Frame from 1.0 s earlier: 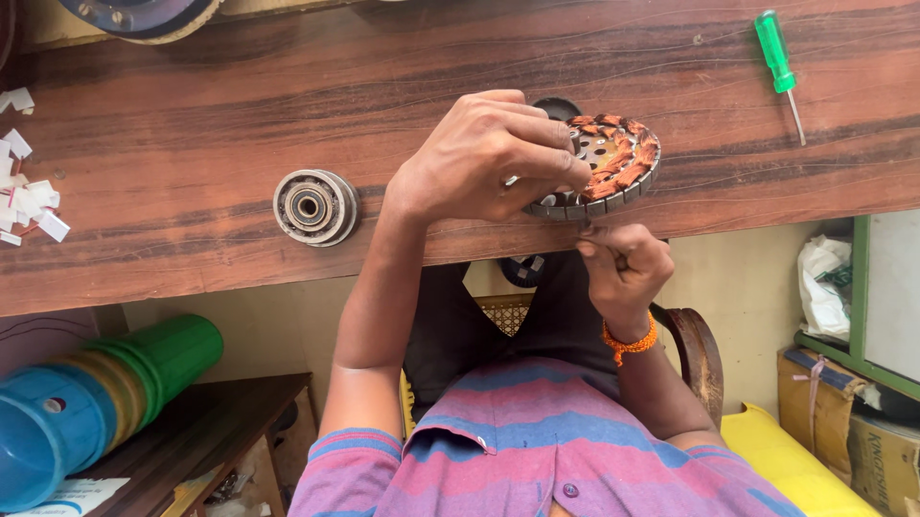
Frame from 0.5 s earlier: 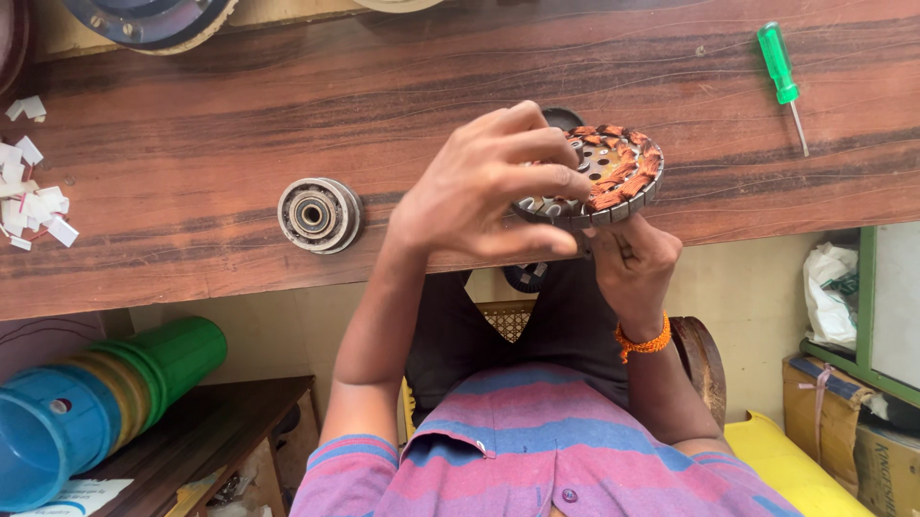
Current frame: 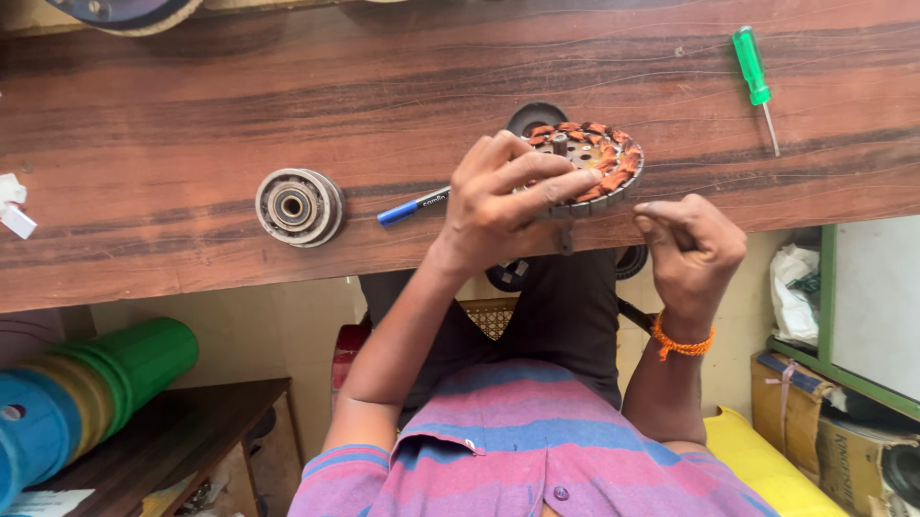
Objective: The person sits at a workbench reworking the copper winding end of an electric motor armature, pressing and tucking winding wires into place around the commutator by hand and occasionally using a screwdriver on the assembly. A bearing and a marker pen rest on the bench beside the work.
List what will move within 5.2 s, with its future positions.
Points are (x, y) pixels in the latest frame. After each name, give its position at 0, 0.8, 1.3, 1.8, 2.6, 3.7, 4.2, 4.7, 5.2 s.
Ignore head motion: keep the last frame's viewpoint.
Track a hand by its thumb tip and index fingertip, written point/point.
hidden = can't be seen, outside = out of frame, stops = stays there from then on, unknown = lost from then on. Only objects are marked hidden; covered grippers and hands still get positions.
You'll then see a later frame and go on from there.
left hand: (569, 215)/(593, 173) (572, 218)/(589, 172) (578, 215)/(585, 168) (580, 222)/(583, 168) (551, 185)/(565, 170) (587, 212)/(575, 175) (584, 217)/(590, 182) (588, 222)/(588, 174) (580, 173)/(587, 154)
right hand: (639, 213)/(644, 210) (613, 139)/(625, 148) (656, 201)/(650, 169) (581, 129)/(593, 120) (580, 214)/(597, 211) (582, 221)/(586, 221) (665, 214)/(673, 212) (602, 120)/(615, 124) (590, 155)/(609, 154)

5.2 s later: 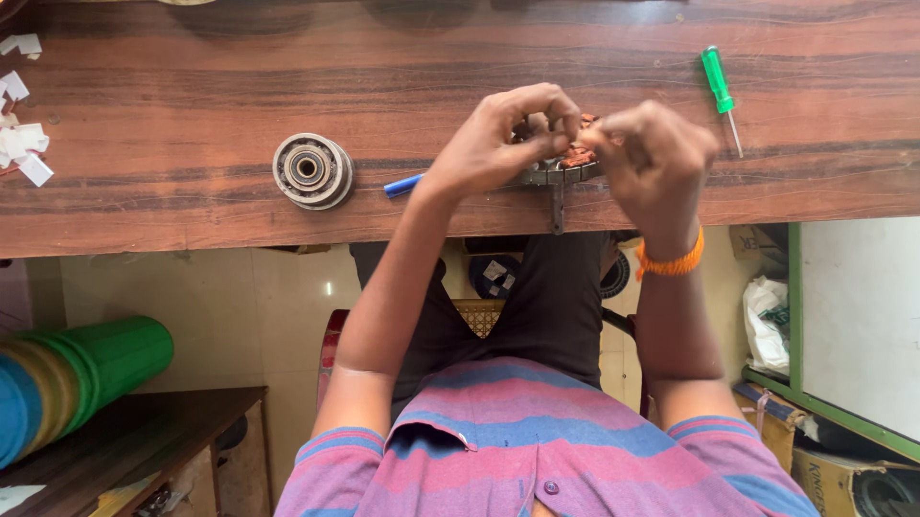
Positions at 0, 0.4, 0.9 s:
left hand: (572, 144)/(578, 128) (556, 154)/(568, 139) (574, 188)/(583, 144)
right hand: (581, 126)/(597, 126) (563, 196)/(574, 199) (603, 182)/(611, 184)

